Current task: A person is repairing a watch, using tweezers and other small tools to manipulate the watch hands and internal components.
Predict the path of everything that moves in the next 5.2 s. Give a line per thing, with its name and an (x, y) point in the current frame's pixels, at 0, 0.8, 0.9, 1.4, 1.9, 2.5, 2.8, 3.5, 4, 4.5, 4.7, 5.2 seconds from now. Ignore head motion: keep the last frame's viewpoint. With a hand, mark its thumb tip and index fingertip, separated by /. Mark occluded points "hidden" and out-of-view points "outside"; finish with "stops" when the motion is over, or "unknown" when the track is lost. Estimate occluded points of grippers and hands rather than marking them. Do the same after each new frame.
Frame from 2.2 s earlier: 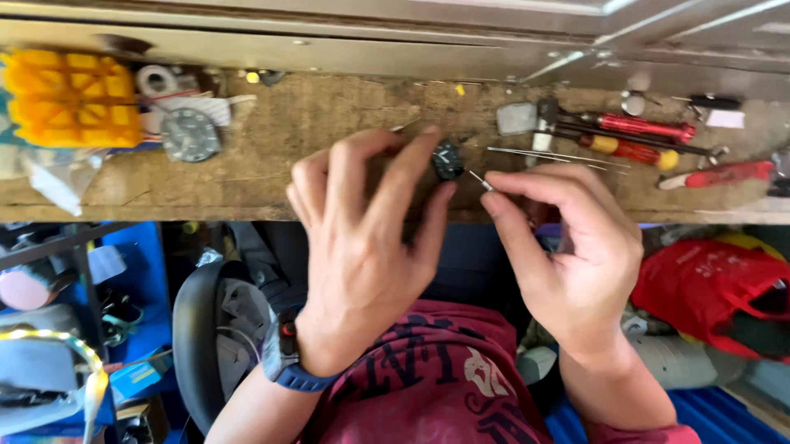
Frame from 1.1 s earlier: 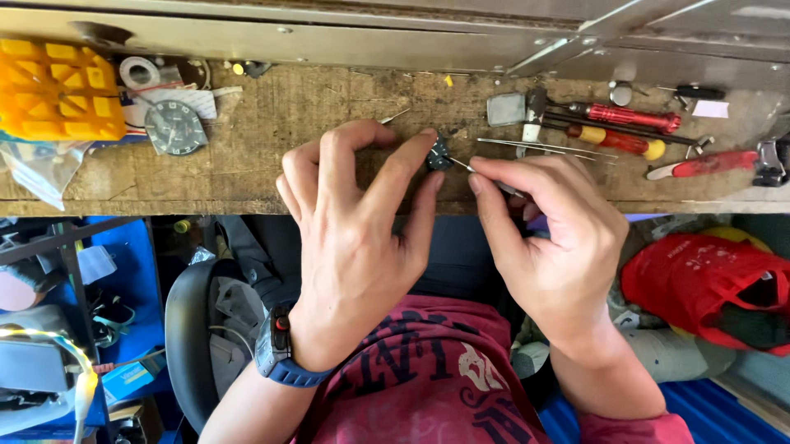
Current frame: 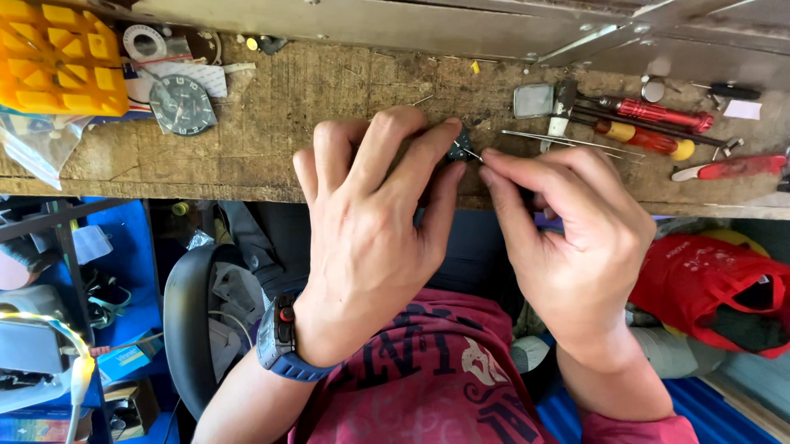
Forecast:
small dark rectangular watch dial: (459, 147) (462, 148) (463, 149) (464, 151) (466, 151) (468, 151) (468, 151) (464, 152) (461, 147) (464, 157) (455, 162) (431, 173)
small silver precision screwdriver: (479, 159) (474, 159) (474, 159) (474, 160) (474, 159) (476, 160) (476, 159) (524, 175) (525, 175) (551, 177) stops
steel tweezers: (569, 141) (569, 141) (569, 141) (569, 141) (569, 141) (569, 141) (569, 141) (569, 141) (569, 141) (569, 141) (569, 141) (590, 147)
left hand: (460, 162)/(457, 127) (462, 166)/(459, 134) (460, 164)/(457, 132) (462, 164)/(458, 136) (461, 166)/(459, 134) (461, 168)/(458, 136) (462, 166)/(460, 138) (461, 168)/(460, 136) (461, 177)/(461, 112) (460, 174)/(453, 150) (410, 195)/(445, 170) (448, 174)/(457, 164)
right hand: (492, 160)/(492, 160) (487, 166)/(487, 172) (489, 165)/(489, 171) (492, 167)/(487, 166) (491, 165)/(486, 164) (491, 165)/(490, 165) (489, 165)/(487, 168) (513, 163)/(511, 160) (537, 172)/(527, 167) (585, 156)/(581, 146) (589, 150)/(584, 142) (597, 148)/(595, 141)

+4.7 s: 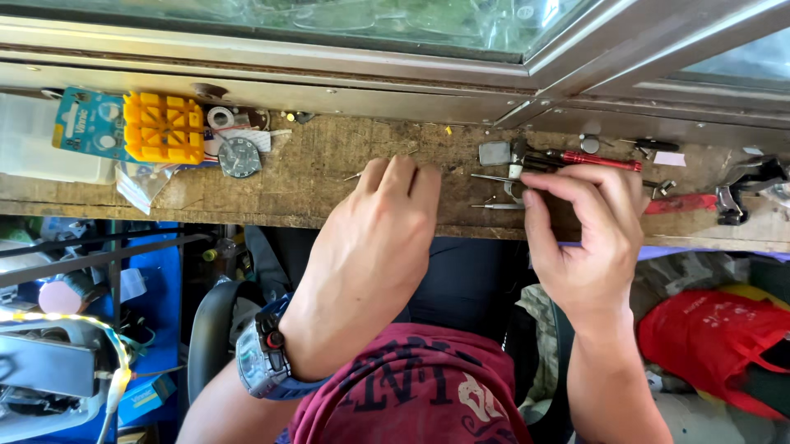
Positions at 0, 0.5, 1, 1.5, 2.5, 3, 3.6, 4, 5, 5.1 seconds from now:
small dark rectangular watch dial: (427, 191) (410, 199) (393, 207) (390, 200) stops
steel tweezers: (516, 180) (528, 181) (565, 170) (582, 211) (587, 210) (497, 214) (492, 205) (489, 202) (489, 195) (489, 193)
left hand: (398, 218)/(423, 200) (424, 200)/(431, 194) (400, 223)/(395, 191) (395, 220)/(381, 173) (393, 218)/(385, 186) (392, 218)/(381, 181) (360, 212)/(352, 180) (366, 214)/(360, 185) (395, 217)/(380, 179) (393, 217)/(383, 182)
right hand: (534, 185)/(529, 179) (541, 184)/(538, 178) (568, 180)/(575, 169) (544, 210)/(576, 203) (554, 191)/(582, 196) (452, 205)/(471, 199) (450, 196)/(467, 195) (447, 195)/(461, 191) (441, 193)/(453, 188) (441, 194)/(453, 187)

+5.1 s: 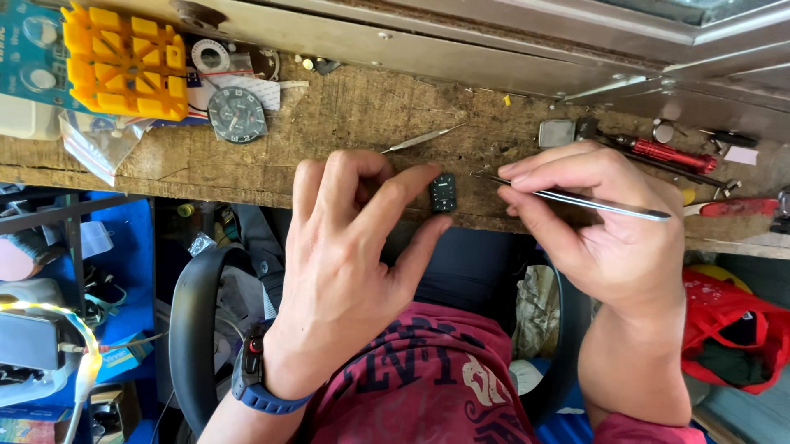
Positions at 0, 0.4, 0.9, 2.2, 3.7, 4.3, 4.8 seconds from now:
steel tweezers: (575, 199) (582, 183) (580, 177) (517, 247) (504, 249) (504, 249) (586, 238)
left hand: (443, 214)/(435, 170) (446, 214)/(436, 172) (439, 209)/(435, 171) (430, 204)/(422, 186) (432, 204)/(435, 182) (433, 205)/(427, 183) (431, 206)/(424, 185)
right hand: (500, 187)/(521, 182) (513, 187)/(521, 172) (512, 184)/(522, 170) (486, 230)/(488, 232) (479, 232)/(481, 237) (481, 237)/(481, 236) (535, 208)/(560, 208)

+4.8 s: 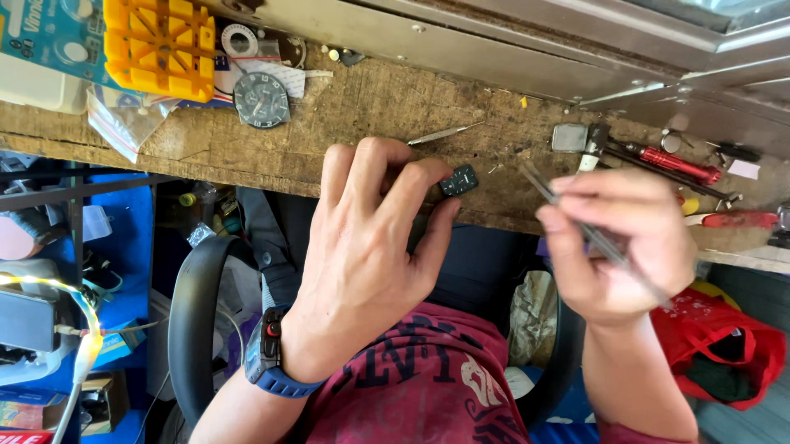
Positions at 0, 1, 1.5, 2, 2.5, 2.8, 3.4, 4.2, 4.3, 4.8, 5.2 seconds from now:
steel tweezers: (596, 236) (554, 225) (550, 219) (550, 219) (550, 219) (554, 215) (569, 224) (534, 204) (488, 188) stops
left hand: (448, 196)/(443, 174) (460, 202)/(450, 180) (458, 198)/(451, 176) (459, 195)/(454, 174) (460, 197)/(459, 177) (458, 195)/(463, 176) (460, 197)/(445, 166) (459, 194)/(455, 173) (460, 192)/(454, 174) (463, 191)/(465, 175) (464, 192)/(466, 172)
right hand: (547, 205)/(572, 206) (512, 222)/(521, 207) (504, 213)/(512, 200) (504, 209)/(510, 200) (504, 208)/(507, 200) (506, 207)/(511, 197) (545, 225)/(549, 200) (537, 198)/(508, 177) (536, 199)/(503, 184) (526, 202)/(493, 186) (524, 203)/(490, 188)

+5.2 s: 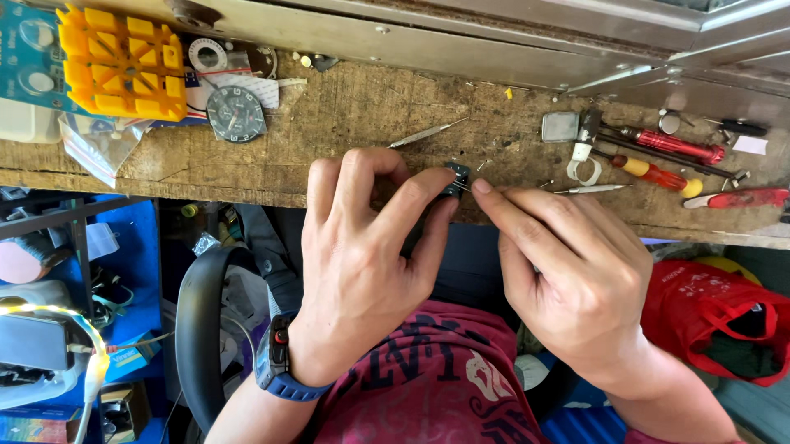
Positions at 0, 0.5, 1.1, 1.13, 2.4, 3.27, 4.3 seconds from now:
steel tweezers: (468, 187) (466, 188) (466, 188) (466, 189) (509, 209) (465, 188) (466, 188)

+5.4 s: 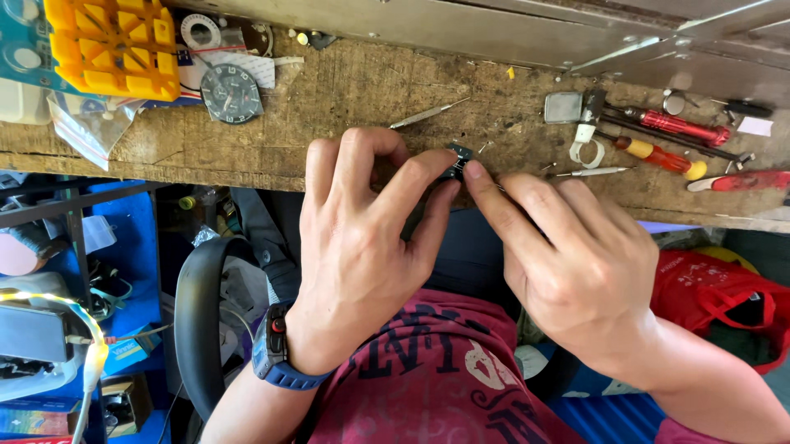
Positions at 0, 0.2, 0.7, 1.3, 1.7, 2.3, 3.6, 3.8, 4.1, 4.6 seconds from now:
steel tweezers: (512, 200) (519, 195) (509, 155) (509, 155) (509, 157) (500, 149) (502, 157) (494, 168) stops
tiny watch hand: (484, 147) (484, 147) (484, 147) (484, 147) (484, 147) (484, 147) (487, 157) (478, 167) hidden hidden
left hand: (450, 177)/(448, 159) (449, 178)/(449, 161) (460, 181)/(447, 148) (457, 183)/(436, 162) (467, 185)/(436, 169) (461, 184)/(437, 166) (471, 187)/(446, 156) (468, 181)/(465, 158) (467, 174)/(474, 163) (464, 172)/(468, 162)
right hand: (515, 197)/(468, 165) (525, 191)/(474, 168) (547, 165)/(524, 153) (546, 160)/(525, 153) (554, 162)/(526, 154) (554, 145)/(519, 141) (559, 149)/(523, 150) (553, 158)/(514, 162) (548, 159)/(508, 166) (546, 162)/(509, 162)

